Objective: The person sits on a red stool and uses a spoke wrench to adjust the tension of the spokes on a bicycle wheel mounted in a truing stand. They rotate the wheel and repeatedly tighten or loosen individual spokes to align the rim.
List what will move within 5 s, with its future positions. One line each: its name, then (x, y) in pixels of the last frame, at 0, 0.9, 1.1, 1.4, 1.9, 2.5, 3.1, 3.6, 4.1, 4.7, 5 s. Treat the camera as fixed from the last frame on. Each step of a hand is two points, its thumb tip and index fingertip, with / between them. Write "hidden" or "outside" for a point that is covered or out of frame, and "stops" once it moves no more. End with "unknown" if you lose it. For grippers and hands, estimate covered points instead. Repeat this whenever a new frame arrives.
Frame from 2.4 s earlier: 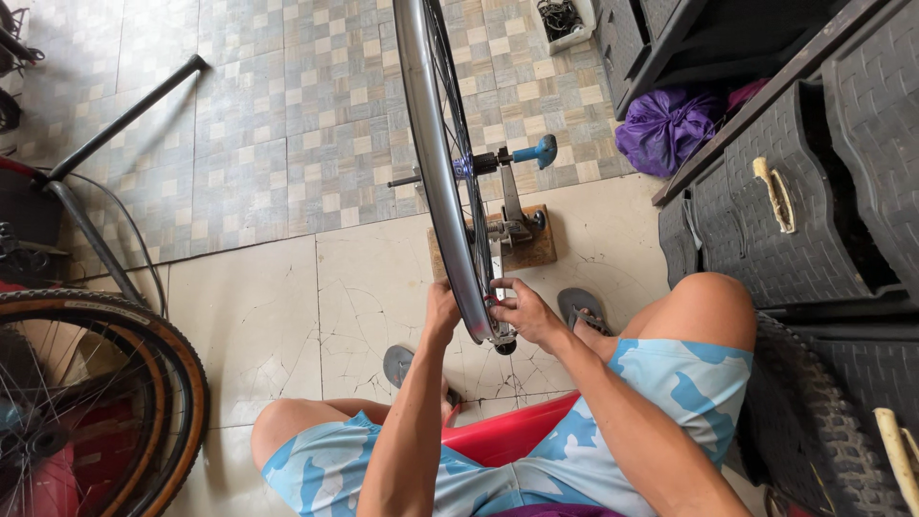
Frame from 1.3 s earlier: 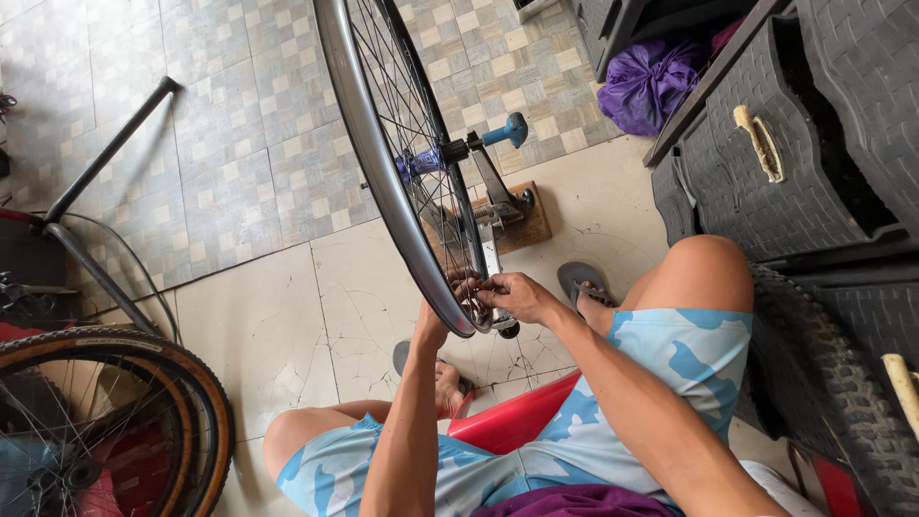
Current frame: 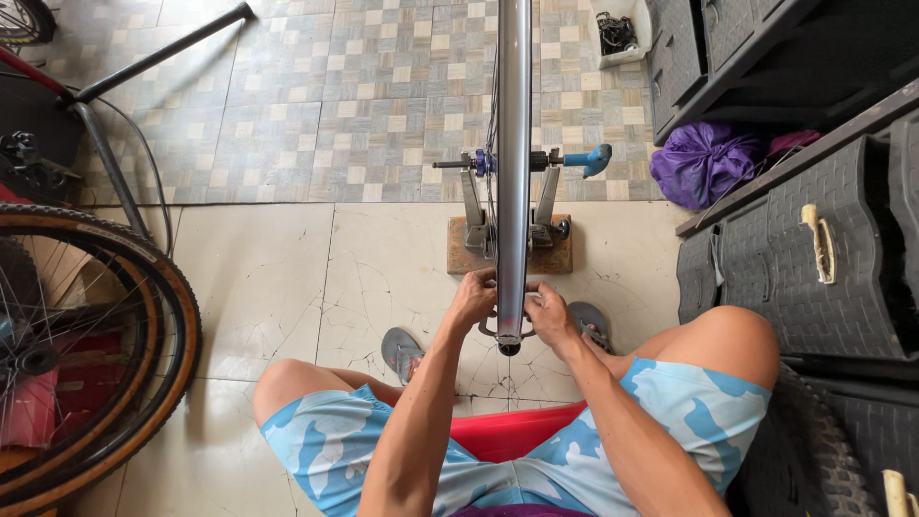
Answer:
silver-rimmed bicycle wheel: (510, 159) (481, 150) (483, 152) (492, 151) (490, 158) (490, 157) (491, 154) (484, 151) (479, 152) (489, 156) (489, 155)
small red spoke wrench: (527, 297) (507, 293) (509, 293) (512, 295) (515, 299) (512, 298) (513, 296) (522, 290) (510, 299) stops
right hand: (520, 293)/(515, 289) (515, 298)/(523, 290) (522, 296)/(518, 292) (511, 308)/(521, 286) (507, 313)/(527, 282) (506, 306)/(521, 277) (517, 304)/(519, 281) (528, 296)/(529, 296) (516, 302)/(512, 299) stops

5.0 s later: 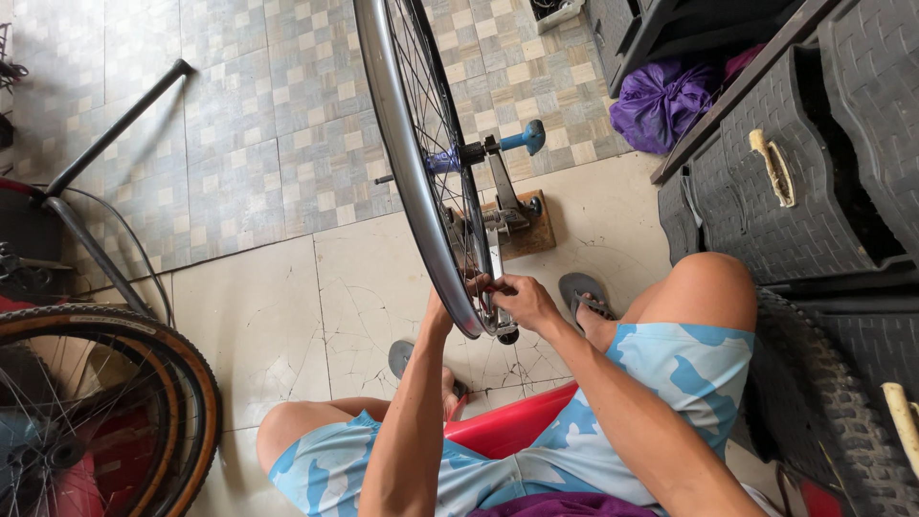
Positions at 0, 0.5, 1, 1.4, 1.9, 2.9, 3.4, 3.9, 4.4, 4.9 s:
silver-rimmed bicycle wheel: (429, 157) (433, 159) (453, 159) (455, 160) (437, 162) (432, 161) stops
small red spoke wrench: (488, 290) (482, 292) (495, 291) (505, 290) (492, 297) (489, 297) (489, 297) (485, 298) (504, 279) (488, 293)
left hand: (485, 275)/(481, 280) (484, 280)/(475, 285) (483, 278)/(486, 273) (484, 279)/(481, 277) (492, 283)/(481, 286) (491, 289)/(480, 292) (488, 288)/(485, 290) (463, 274)/(469, 272) (478, 283)/(481, 276) (483, 281)/(483, 280)
right hand: (491, 295)/(490, 290) (485, 298)/(490, 290) (495, 288)/(495, 281) (485, 303)/(495, 284) (486, 311)/(496, 279) (488, 307)/(493, 270) (488, 302)/(495, 268) (488, 304)/(489, 280) (503, 282)/(505, 283) (493, 299)/(496, 297)

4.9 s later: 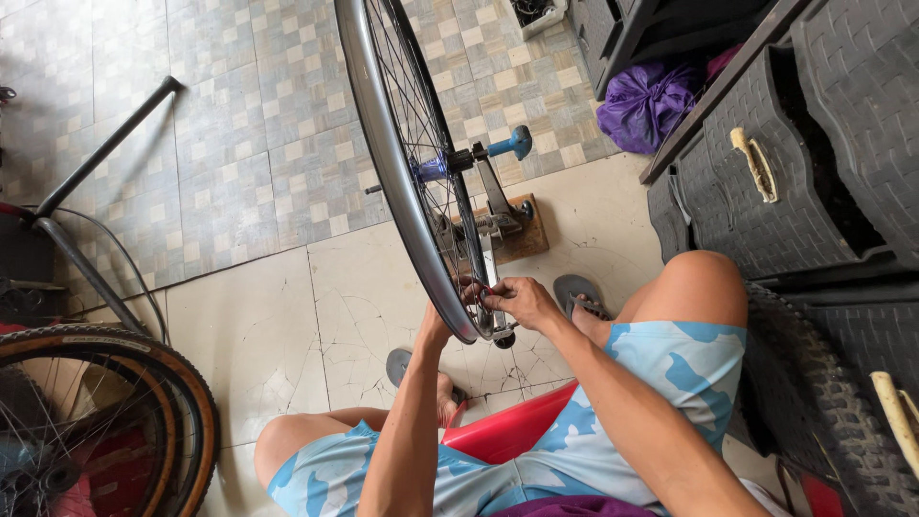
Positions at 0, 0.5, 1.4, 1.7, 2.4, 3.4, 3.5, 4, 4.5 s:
right hand: (487, 301)/(491, 299) (482, 301)/(484, 293) (494, 298)/(486, 289) (489, 301)/(487, 294) (485, 300)/(486, 293) (478, 311)/(486, 283) (481, 307)/(481, 280) (487, 302)/(485, 281) (498, 286)/(499, 287)

